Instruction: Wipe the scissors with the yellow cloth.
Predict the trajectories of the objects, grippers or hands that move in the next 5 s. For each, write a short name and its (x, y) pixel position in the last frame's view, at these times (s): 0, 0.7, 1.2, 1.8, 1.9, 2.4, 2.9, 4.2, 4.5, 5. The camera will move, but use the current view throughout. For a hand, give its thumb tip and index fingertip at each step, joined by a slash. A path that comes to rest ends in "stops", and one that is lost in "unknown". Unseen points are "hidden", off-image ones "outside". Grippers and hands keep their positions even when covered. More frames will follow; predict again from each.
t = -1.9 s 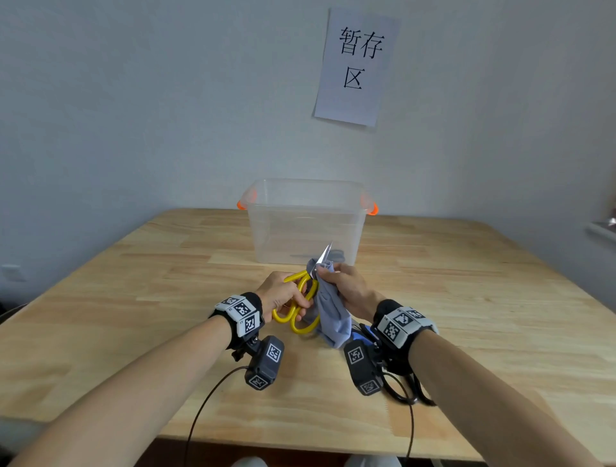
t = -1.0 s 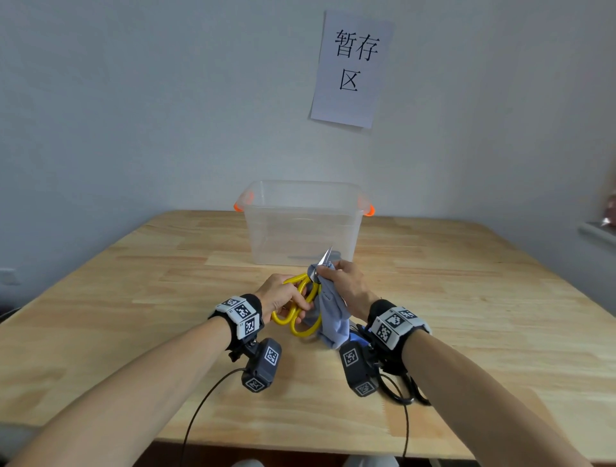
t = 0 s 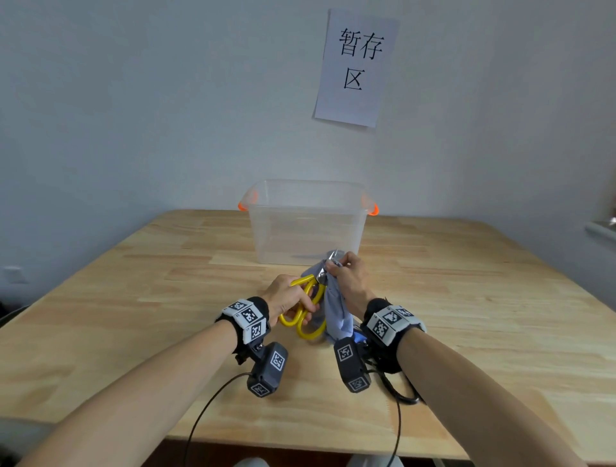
left hand: (312, 312)/(311, 300) (309, 312)/(310, 300) (310, 317)/(311, 307) (307, 316)/(309, 306) (310, 316)/(312, 307) (311, 316)/(313, 307) (307, 316)/(308, 305) (320, 318)/(321, 310) (314, 318)/(315, 309) (316, 316)/(316, 308)

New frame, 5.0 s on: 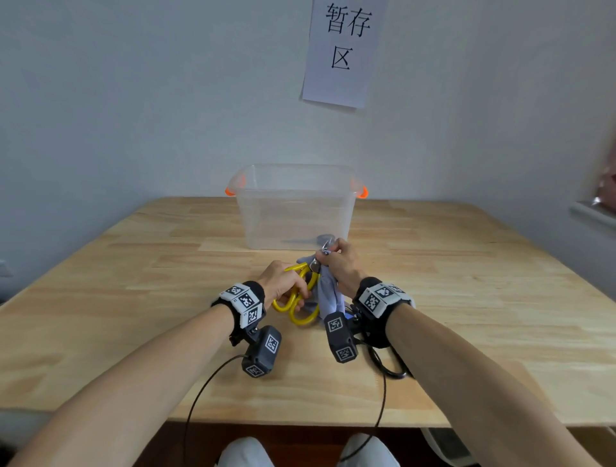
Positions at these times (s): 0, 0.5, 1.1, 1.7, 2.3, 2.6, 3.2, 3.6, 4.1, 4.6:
yellow-handled scissors: (305, 277) (305, 276) (307, 274) (295, 279) (296, 268) (296, 268) (297, 271) (299, 271) stops
left hand: (306, 298)/(305, 289) (303, 298)/(302, 289) (305, 293)/(306, 286) (293, 298)/(293, 286) (296, 288)/(296, 278) (296, 288)/(296, 280) (298, 291)/(296, 282) (301, 290)/(301, 282) stops
right hand: (319, 254)/(330, 254) (317, 251)/(328, 254) (320, 252)/(329, 252) (329, 243)/(339, 246) (320, 248)/(320, 252) (317, 243)/(311, 247) (308, 251)/(309, 259) (305, 248)/(307, 266) (307, 244)/(307, 260) (312, 241)/(313, 263)

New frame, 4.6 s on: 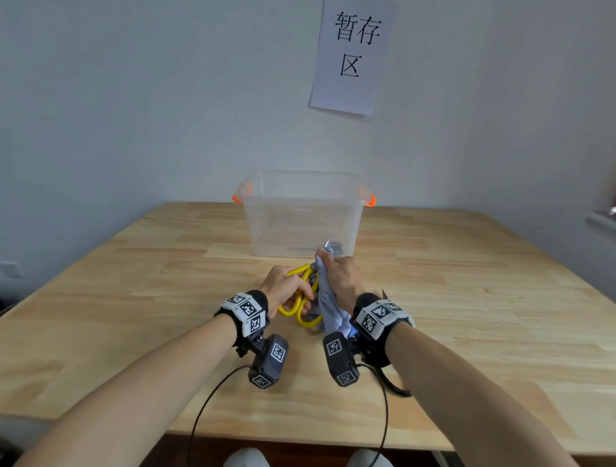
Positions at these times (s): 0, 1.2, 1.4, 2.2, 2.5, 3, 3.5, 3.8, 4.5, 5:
yellow-handled scissors: (308, 279) (306, 279) (300, 281) (303, 281) (303, 283) (303, 283) (307, 282) (301, 267) (303, 284) (306, 290)
left hand: (309, 300)/(308, 291) (307, 300)/(307, 292) (303, 303)/(303, 293) (306, 301)/(305, 292) (306, 303)/(303, 296) (305, 304)/(304, 297) (309, 301)/(308, 294) (302, 289)/(302, 279) (308, 301)/(310, 279) (313, 304)/(311, 291)
right hand: (319, 250)/(319, 273) (317, 251)/(313, 268) (310, 261)/(308, 268) (313, 259)/(311, 271) (311, 261)/(310, 271) (314, 261)/(312, 271) (323, 255)/(319, 267) (335, 252)/(330, 263) (314, 258)/(312, 275) (321, 252)/(320, 272)

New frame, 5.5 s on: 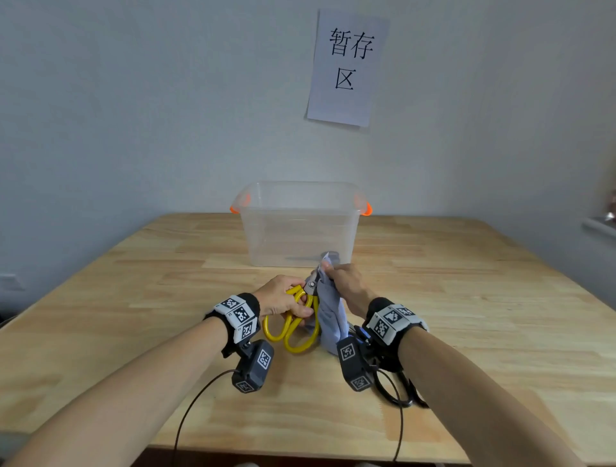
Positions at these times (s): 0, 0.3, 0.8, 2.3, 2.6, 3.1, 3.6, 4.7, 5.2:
yellow-handled scissors: (302, 301) (299, 299) (300, 302) (302, 303) (306, 304) (307, 303) (308, 302) (286, 274) (283, 272)
gray-blue cloth: (330, 309) (328, 309) (327, 303) (328, 301) (329, 297) (328, 296) (330, 294) (323, 317) (325, 316)
left hand: (308, 316)/(310, 303) (305, 314)/(306, 301) (305, 317)/(307, 304) (308, 318)/(306, 304) (312, 318)/(309, 303) (313, 318)/(314, 303) (315, 316)/(315, 302) (300, 270)/(286, 276) (302, 271)/(276, 279)
right hand: (322, 260)/(320, 279) (318, 264)/(314, 282) (325, 256)/(318, 267) (321, 264)/(317, 272) (327, 257)/(322, 268) (323, 259)/(318, 267) (329, 248)/(323, 263) (321, 297)/(311, 303) (327, 295)/(315, 301)

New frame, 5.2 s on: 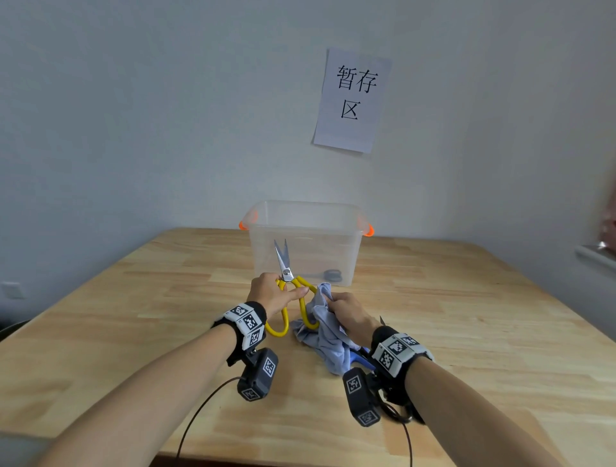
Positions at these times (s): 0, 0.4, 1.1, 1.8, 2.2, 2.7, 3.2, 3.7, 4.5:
yellow-handled scissors: (290, 287) (290, 290) (288, 295) (298, 301) (303, 300) (304, 301) (306, 303) (312, 304) (311, 307)
gray-blue cloth: (328, 331) (334, 324) (334, 335) (325, 312) (318, 320) (318, 323) (319, 329) stops
left hand: (307, 287)/(283, 293) (311, 292)/(287, 295) (311, 296)/(275, 301) (321, 308)/(281, 307) (326, 307)/(284, 305) (327, 309)/(287, 307) (329, 311)/(293, 305) (331, 311)/(301, 307) (330, 313)/(300, 312)
right hand: (330, 311)/(319, 316) (347, 277)/(339, 288) (329, 298)/(340, 305) (332, 270)/(336, 281) (330, 266)/(321, 283) (314, 279)/(314, 298) (311, 284)/(309, 291) (312, 282)/(320, 302) (315, 282)/(324, 304)

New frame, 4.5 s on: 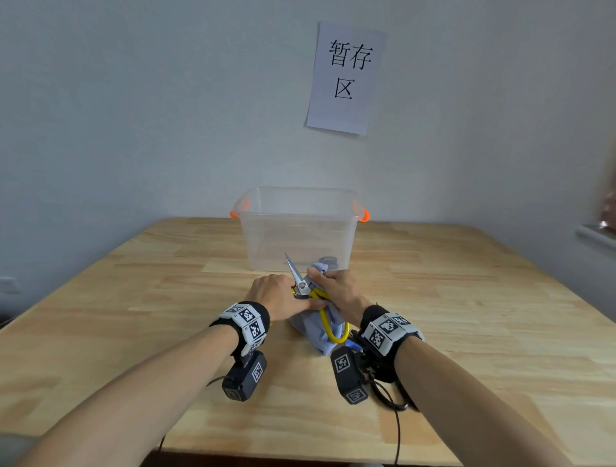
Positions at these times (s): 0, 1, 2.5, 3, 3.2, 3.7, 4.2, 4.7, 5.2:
right hand: (308, 271)/(317, 293) (305, 278)/(313, 298) (310, 273)/(326, 295) (307, 279)/(316, 300) (309, 273)/(317, 292) (319, 269)/(330, 288) (318, 278)/(326, 279) (314, 286)/(316, 301) (310, 286)/(306, 296)

